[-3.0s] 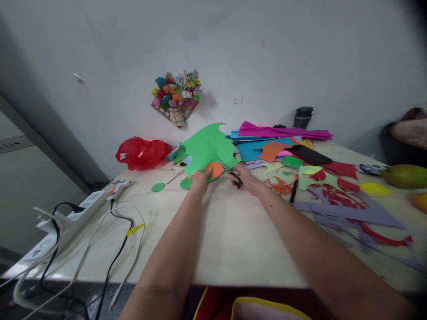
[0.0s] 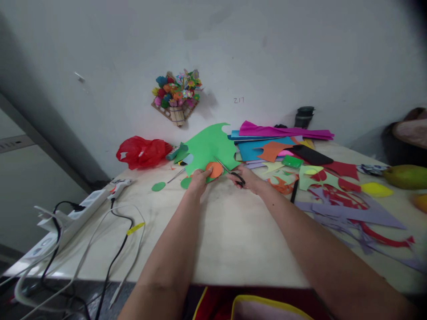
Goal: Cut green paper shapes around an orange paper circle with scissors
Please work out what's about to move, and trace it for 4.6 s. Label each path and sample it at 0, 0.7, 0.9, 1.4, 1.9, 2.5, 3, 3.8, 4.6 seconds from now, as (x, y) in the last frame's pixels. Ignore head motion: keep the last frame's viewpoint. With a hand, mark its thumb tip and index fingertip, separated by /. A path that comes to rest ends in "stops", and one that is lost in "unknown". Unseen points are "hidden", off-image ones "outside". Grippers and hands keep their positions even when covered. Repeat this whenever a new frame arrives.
green paper sheet: (211, 149) (211, 149) (213, 150) (214, 150) (215, 152) (215, 152) (217, 153) (217, 154) (215, 164)

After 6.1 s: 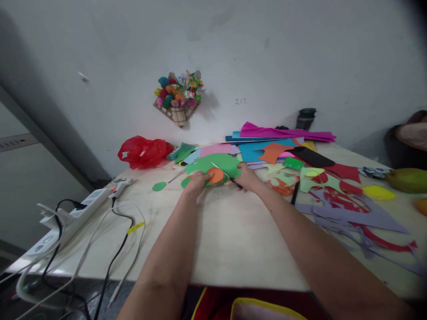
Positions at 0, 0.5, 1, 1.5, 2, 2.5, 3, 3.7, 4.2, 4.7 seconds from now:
right hand: (224, 185)/(234, 167) (226, 185)/(225, 172) (229, 183)/(239, 186) (229, 184)/(239, 186) (228, 185)/(237, 186) (229, 185)/(236, 187) (229, 186)/(236, 187) (229, 188)/(233, 187) stops

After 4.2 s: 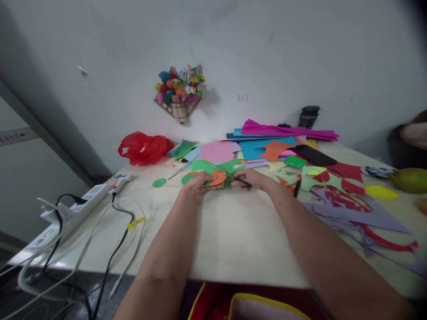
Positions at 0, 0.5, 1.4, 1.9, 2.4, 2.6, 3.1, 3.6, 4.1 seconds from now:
left hand: (218, 178)/(220, 179) (217, 178)/(221, 179) (218, 179)/(220, 179) (218, 178)/(218, 178) (218, 177)/(213, 177) (217, 177)/(211, 177) (218, 176)/(212, 178) (219, 177)/(213, 177) (219, 178)/(217, 180)

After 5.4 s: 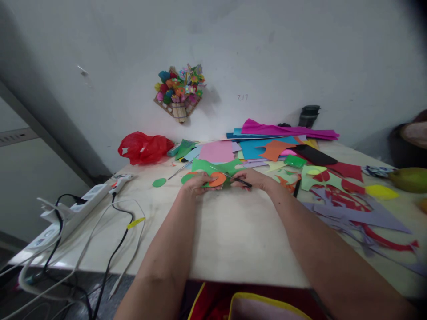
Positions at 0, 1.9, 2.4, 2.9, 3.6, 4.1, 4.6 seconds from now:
black-handled scissors: (238, 180) (256, 165) (247, 175) (259, 175) stops
green paper sheet: (215, 168) hidden (218, 168) (219, 168) (221, 161) (227, 153) (230, 152)
orange paper circle: (218, 180) hidden (218, 176) (219, 179) (226, 180) (227, 170) (226, 170)
right hand: (229, 188)/(231, 186) (250, 165)/(249, 170) (250, 178)/(251, 173) (231, 177)/(228, 177) (225, 176)/(231, 181) (228, 167)/(232, 172) (229, 166)/(231, 173)

